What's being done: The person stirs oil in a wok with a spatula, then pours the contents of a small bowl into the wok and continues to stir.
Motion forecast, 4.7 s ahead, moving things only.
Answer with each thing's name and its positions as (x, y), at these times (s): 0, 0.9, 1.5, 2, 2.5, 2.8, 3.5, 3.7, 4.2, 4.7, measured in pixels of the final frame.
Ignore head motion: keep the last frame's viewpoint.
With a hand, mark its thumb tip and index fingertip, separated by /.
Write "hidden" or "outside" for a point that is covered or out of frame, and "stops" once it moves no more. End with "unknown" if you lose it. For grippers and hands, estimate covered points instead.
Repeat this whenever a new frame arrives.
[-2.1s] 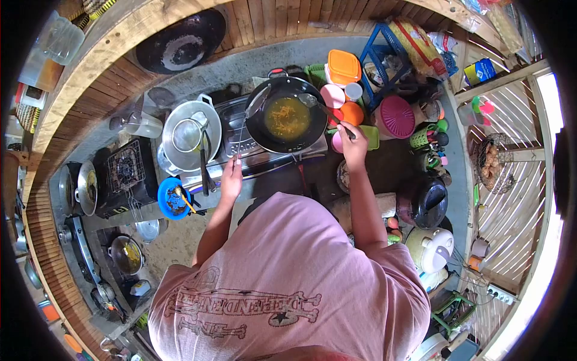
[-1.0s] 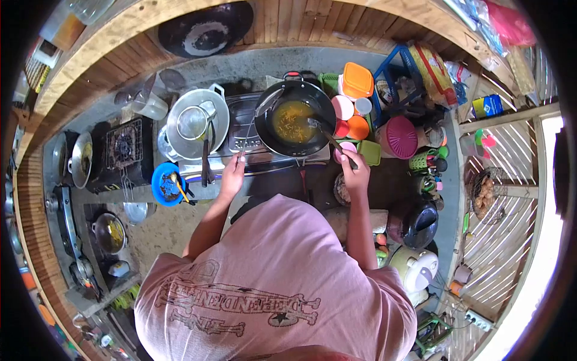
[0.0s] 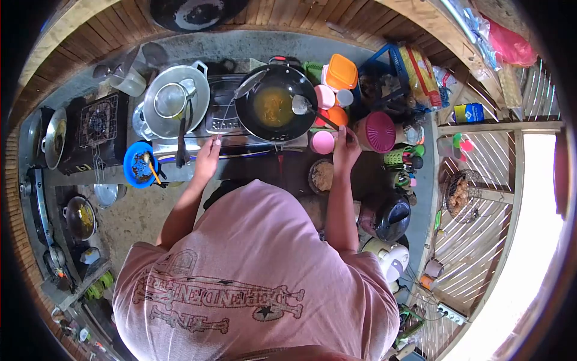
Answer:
metal spatula with dark handle: (319, 116) (312, 110) (292, 116) (318, 119) (317, 128) (319, 127) (294, 114) (296, 112) (310, 122) (304, 119)
left hand: (217, 138)/(219, 131) (221, 139)/(222, 137) (223, 137)/(223, 135) (229, 129)/(226, 125) (226, 132)/(224, 127) (223, 130)/(222, 124) (222, 136)/(220, 129) stops
right hand: (343, 124)/(341, 125) (326, 126)/(329, 123) (316, 128)/(313, 126) (339, 140)/(336, 137) (330, 145)/(332, 142) (329, 137)/(335, 134) (319, 120)/(314, 123) (320, 126)/(318, 126) (325, 139)/(329, 136) (327, 123)/(327, 127)

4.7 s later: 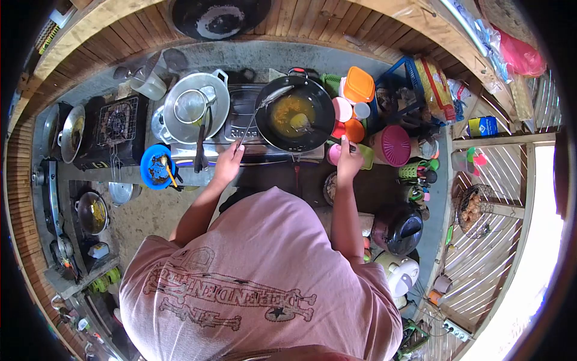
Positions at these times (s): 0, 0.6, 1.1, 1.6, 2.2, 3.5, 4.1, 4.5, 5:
metal spatula with dark handle: (321, 131) (328, 123) (329, 146) (314, 135) (330, 136) (326, 127) (305, 137) (324, 142) (323, 137)
right hand: (344, 136)/(343, 139) (336, 147)/(340, 143) (341, 156)/(348, 155) (335, 148)/(333, 147) (340, 152)/(346, 148) (332, 145)/(337, 139) (312, 163)/(313, 155) (333, 167)/(335, 161) (330, 154)/(332, 148)

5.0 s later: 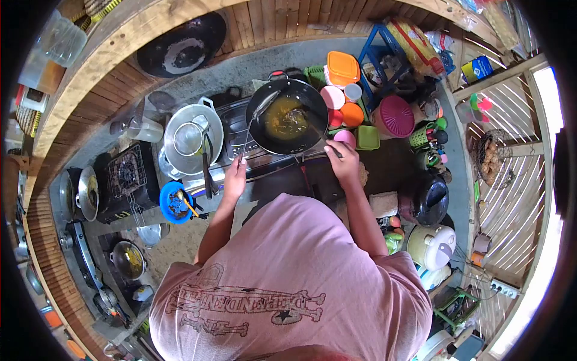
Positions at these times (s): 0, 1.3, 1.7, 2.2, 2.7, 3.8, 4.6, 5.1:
metal spatula with dark handle: (316, 132) (332, 128) (331, 126) (321, 127) (321, 123) (304, 120) (301, 132) (322, 129)
left hand: (243, 158)/(242, 153) (244, 153)/(247, 150) (248, 150)/(250, 149) (252, 152)/(259, 150) (253, 154)/(260, 152) (249, 157)/(257, 156) (244, 156)/(250, 154) (240, 154)/(244, 151)
right hand: (327, 146)/(329, 140) (347, 147)/(348, 142) (341, 137)/(345, 133) (331, 133)/(334, 131) (332, 137)/(336, 133) (317, 146)/(319, 139) (313, 154)/(314, 148) (337, 141)/(339, 136)

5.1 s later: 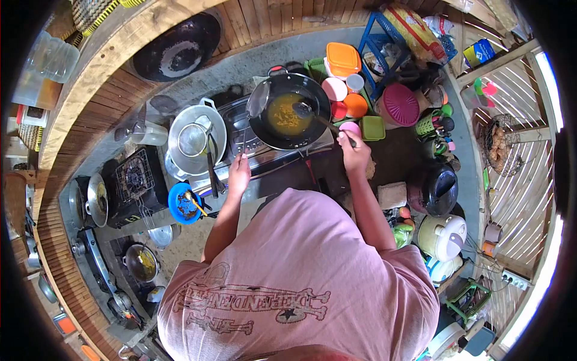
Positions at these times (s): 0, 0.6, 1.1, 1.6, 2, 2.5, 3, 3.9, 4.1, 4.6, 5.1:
metal spatula with dark handle: (324, 122) (323, 100) (323, 105) (318, 105) (308, 125) (328, 116) (329, 109) (317, 112) (317, 112) (324, 122) (320, 110)
mesh skimmer with thin wire handle: (248, 120) (262, 123) (248, 120) (256, 118) (261, 127) (247, 123) stops
left hand: (244, 152)/(248, 149) (252, 154)/(253, 153) (244, 153)/(247, 150) (251, 149)/(251, 146) (256, 156)/(256, 155) (245, 152)/(245, 148) stops
right hand: (340, 133)/(342, 128) (332, 116)/(337, 110) (339, 117)/(340, 115) (337, 117)/(336, 115) (337, 127)/(334, 129) (349, 130)/(350, 125) (344, 114)/(350, 111) (343, 111)/(340, 114) (340, 119)/(340, 116) stops

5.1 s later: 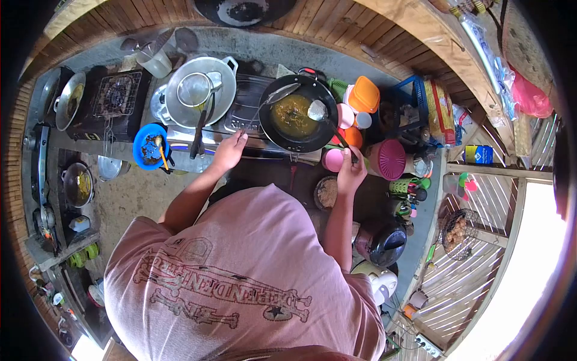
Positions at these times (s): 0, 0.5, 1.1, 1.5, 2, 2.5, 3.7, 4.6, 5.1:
metal spatula with dark handle: (334, 130) (324, 137) (338, 135) (322, 131) (337, 135) (324, 129) (333, 131) (325, 134) (344, 142)
mesh skimmer with thin wire handle: (263, 106) (265, 105) (264, 104) (263, 104) (265, 104) (262, 103) (266, 104) (275, 115) (278, 104)
right hand: (348, 148)/(350, 144) (344, 149)/(343, 149) (348, 152)/(352, 148) (345, 148)/(344, 145) (347, 152)/(350, 147) (345, 152)/(345, 148) (344, 153)/(347, 148) (336, 148)/(338, 144) (347, 161)/(351, 155)

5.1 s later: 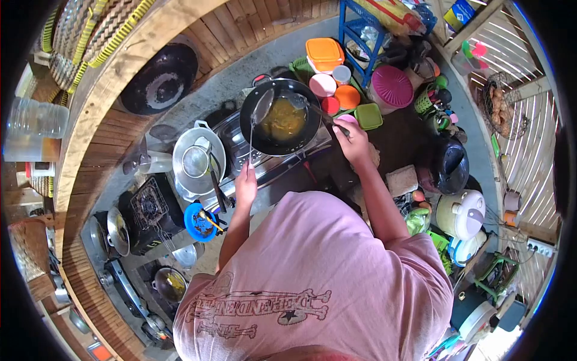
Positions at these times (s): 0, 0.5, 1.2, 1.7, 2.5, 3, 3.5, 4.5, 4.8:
metal spatula with dark handle: (320, 113) (312, 111) (326, 114) (327, 117) (304, 108) (318, 111) (306, 107) (307, 112) (315, 113)
right hand: (336, 126)/(336, 119) (327, 121)/(328, 114) (340, 118)/(342, 113) (338, 122)/(341, 117) (313, 101)/(318, 99) (324, 106)/(329, 103) (317, 106)/(321, 103) (319, 110)/(322, 108) (322, 111)/(327, 106)

